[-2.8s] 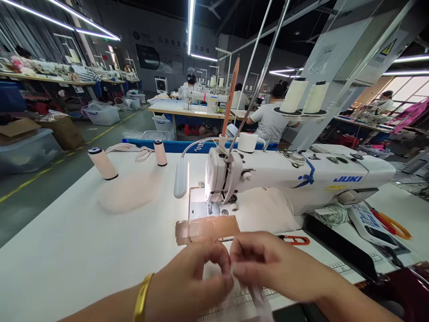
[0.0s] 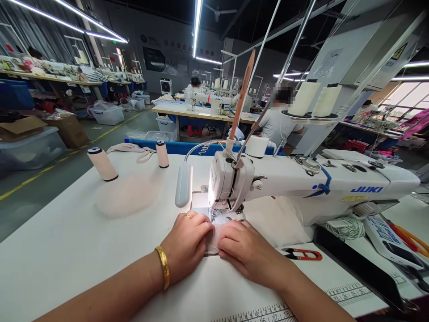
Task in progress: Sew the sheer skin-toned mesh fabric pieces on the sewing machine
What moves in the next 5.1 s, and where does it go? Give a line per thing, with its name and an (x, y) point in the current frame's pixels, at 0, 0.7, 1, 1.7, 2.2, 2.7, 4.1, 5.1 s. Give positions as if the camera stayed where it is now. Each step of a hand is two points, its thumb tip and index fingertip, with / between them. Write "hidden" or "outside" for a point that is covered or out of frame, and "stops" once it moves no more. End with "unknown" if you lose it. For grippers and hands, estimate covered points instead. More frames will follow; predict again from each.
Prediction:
sheer skin-toned mesh piece: (216, 233) (217, 234) (217, 233) (217, 230) (215, 224) (212, 220) (213, 218) (194, 242)
left hand: (202, 237)/(216, 235) (210, 236)/(213, 247) (210, 238)/(213, 249) (208, 231)/(213, 238) (207, 222)/(211, 229) (208, 227)/(204, 221) (209, 233)/(213, 240) (180, 251)/(178, 259)
right hand: (219, 256)/(222, 256) (217, 255)/(230, 257) (219, 255)/(235, 257) (220, 246)/(222, 247) (220, 235)/(219, 239) (222, 236)/(215, 231) (230, 231)/(216, 228) (201, 264)/(195, 234)

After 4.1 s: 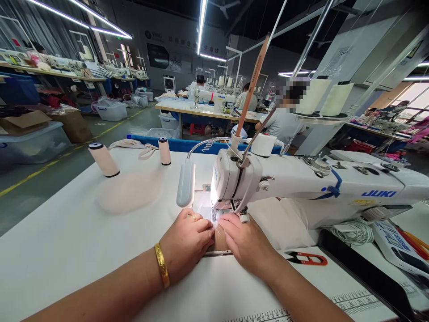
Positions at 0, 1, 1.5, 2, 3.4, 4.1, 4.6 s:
sheer skin-toned mesh piece: (214, 217) (195, 242) (117, 316) (116, 200) (130, 190) stops
sheer skin-toned mesh piece: hidden hidden hidden hidden hidden (270, 214) (244, 249)
left hand: (211, 233)/(214, 240) (180, 251)/(179, 259) unknown
right hand: (232, 231)/(217, 227) (202, 265)/(196, 234) (120, 291)/(146, 269) (132, 173)/(143, 180) (166, 235)/(161, 219) (272, 235)/(266, 225) (258, 281)/(249, 275)

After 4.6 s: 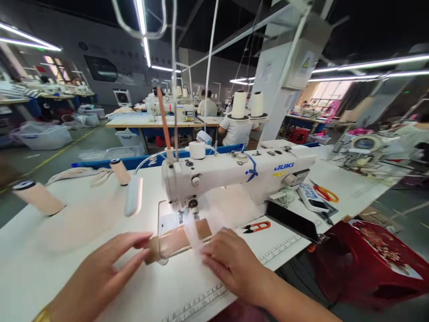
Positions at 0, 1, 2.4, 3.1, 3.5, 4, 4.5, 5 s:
sheer skin-toned mesh piece: (198, 240) (184, 281) (183, 271) (181, 273) (181, 272) (187, 274) (187, 267) (188, 263)
left hand: (153, 257)/(155, 241) (171, 262)/(162, 259) (181, 239)/(177, 247) (181, 242)/(173, 249) (181, 241)/(174, 250) (178, 239)/(177, 244) (177, 237)/(182, 248) (178, 237)/(185, 237)
right hand: (208, 260)/(203, 258) (209, 280)/(199, 271) (181, 239)/(185, 243) (183, 241)/(188, 245) (183, 240)/(187, 244) (189, 235)/(189, 240) (193, 233)/(184, 238) (193, 228)/(184, 230)

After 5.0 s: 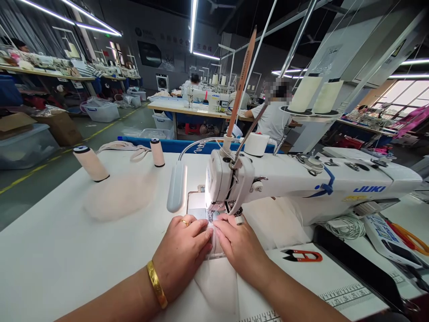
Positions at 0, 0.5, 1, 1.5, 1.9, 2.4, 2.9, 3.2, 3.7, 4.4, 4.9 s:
sheer skin-toned mesh piece: (217, 268) (217, 266) (211, 242) (214, 228) (215, 228) (213, 255) (213, 243) (213, 232) (215, 232) (213, 230) (213, 228)
left hand: (209, 235)/(215, 237) (206, 239)/(214, 235) (197, 257)/(200, 259) (201, 236)/(211, 229) (207, 232)/(207, 239) (207, 251)/(215, 261) (201, 235)/(212, 241) (203, 232)/(212, 238) (205, 236)/(214, 243) (209, 237)/(213, 241) (204, 234)/(211, 239)
right hand: (224, 228)/(213, 227) (223, 230)/(213, 227) (218, 259)/(220, 259) (224, 224)/(221, 237) (224, 222)/(225, 240) (214, 268)/(230, 272) (213, 262)/(216, 252) (220, 243)/(216, 248) (217, 244)/(216, 251) (217, 246)/(215, 247) (218, 243)/(214, 244)

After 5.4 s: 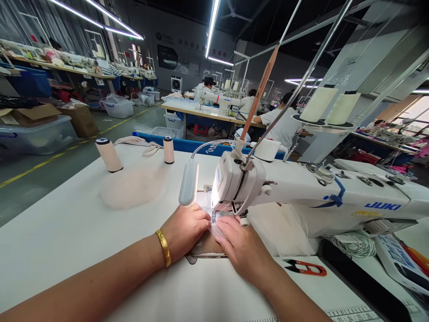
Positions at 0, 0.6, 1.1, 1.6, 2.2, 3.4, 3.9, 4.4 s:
sheer skin-toned mesh piece: (216, 224) (213, 218) (211, 241) (214, 240) (215, 235) (214, 214) (203, 223) (191, 240)
left hand: (206, 222)/(211, 229) (205, 224)/(202, 223) (205, 231)/(202, 244) (208, 237)/(206, 249) (208, 244)/(213, 260) (207, 223)/(212, 225) (202, 229)/(201, 238) (185, 221)/(186, 213)
right hand: (221, 235)/(215, 232) (223, 234)/(213, 228) (227, 244)/(216, 248) (230, 241)/(217, 245) (229, 245)/(216, 247) (233, 234)/(215, 223) (226, 277)/(213, 285) (212, 273)/(192, 273)

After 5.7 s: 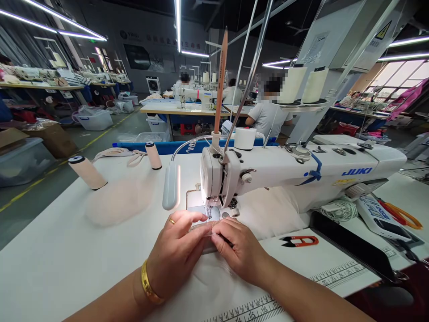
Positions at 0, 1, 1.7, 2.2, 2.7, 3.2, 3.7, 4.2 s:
sheer skin-toned mesh piece: (213, 264) (216, 270) (223, 270) (217, 270) (218, 263) (218, 259) (216, 226) (216, 227)
left hand: (200, 231)/(213, 228) (203, 235)/(210, 239) (209, 236)/(209, 243) (208, 231)/(210, 242) (207, 229)/(213, 231) (206, 227)/(214, 228) (198, 233)/(211, 228) (205, 227)/(210, 236)
right hand: (216, 234)/(220, 247) (218, 240)/(217, 243) (216, 230)/(222, 232) (218, 233)/(214, 240) (222, 225)/(210, 226) (223, 224)/(212, 225) (221, 226)/(221, 237) (215, 242)/(227, 247)

